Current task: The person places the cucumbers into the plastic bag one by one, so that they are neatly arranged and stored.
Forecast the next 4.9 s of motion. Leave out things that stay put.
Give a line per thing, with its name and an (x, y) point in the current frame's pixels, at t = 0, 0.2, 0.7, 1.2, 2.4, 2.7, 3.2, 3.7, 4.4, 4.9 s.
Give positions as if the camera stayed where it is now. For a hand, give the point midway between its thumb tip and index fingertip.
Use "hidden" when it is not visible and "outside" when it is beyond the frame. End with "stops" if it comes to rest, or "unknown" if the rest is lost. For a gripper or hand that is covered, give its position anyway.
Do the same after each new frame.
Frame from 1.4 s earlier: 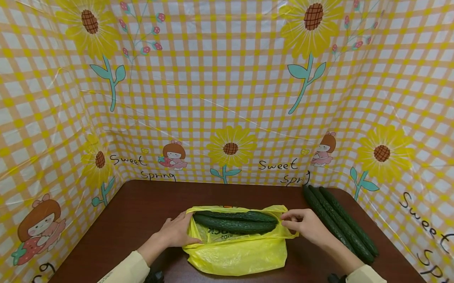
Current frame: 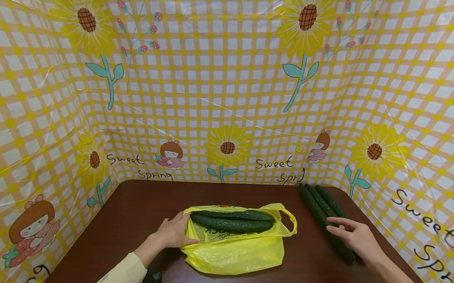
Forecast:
right hand: (335, 221) (340, 223) (345, 231) (347, 235) (339, 237) stops

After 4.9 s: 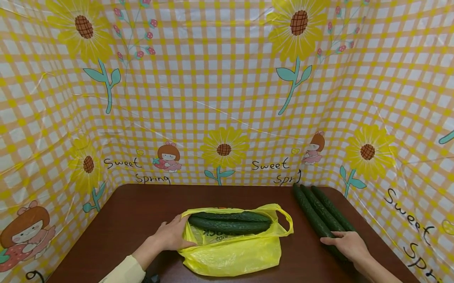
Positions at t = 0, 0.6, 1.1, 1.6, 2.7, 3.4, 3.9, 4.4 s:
long green cucumber: (318, 224) (319, 222) (318, 223) (314, 224) (315, 223) (321, 215) (316, 207) (306, 201)
right hand: (335, 234) (337, 229) (337, 232) (331, 236) (331, 231) (336, 223) (336, 216) (329, 210)

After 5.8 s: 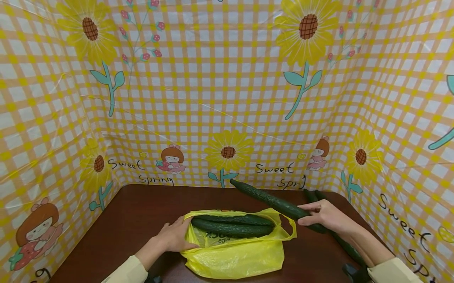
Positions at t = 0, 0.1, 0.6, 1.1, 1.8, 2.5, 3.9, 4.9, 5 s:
long green cucumber: (279, 204) (276, 205) (265, 213) (249, 221) (239, 229) (238, 233) (237, 239) stops
right hand: (307, 212) (305, 212) (296, 218) (284, 223) (278, 229) (273, 232) (283, 237) (294, 237) (293, 237)

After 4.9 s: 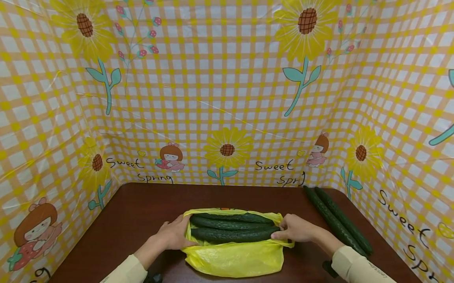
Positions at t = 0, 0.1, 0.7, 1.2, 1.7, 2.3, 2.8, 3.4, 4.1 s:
right hand: (294, 234) (293, 234) (288, 229) (281, 242) (283, 231) (301, 219) (319, 215) (337, 218) (351, 226)

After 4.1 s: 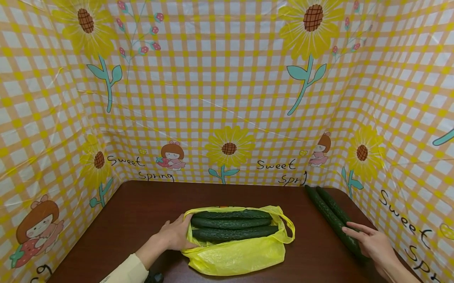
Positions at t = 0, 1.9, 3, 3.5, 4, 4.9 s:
long green cucumber: (336, 223) (336, 223) (337, 224) (335, 220) (334, 216) (312, 211)
right hand: (353, 226) (358, 245) (359, 244) unknown

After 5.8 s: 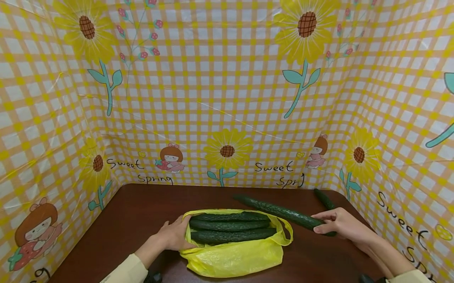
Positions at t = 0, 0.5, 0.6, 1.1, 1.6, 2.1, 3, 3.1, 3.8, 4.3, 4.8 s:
long green cucumber: (285, 214) (267, 219) (263, 218) (246, 219) (241, 218) (238, 217) stops
right hand: (323, 220) (306, 221) (303, 221) (288, 220) (281, 217) (276, 215) (273, 217) (275, 217) (279, 218) (281, 218) (285, 218)

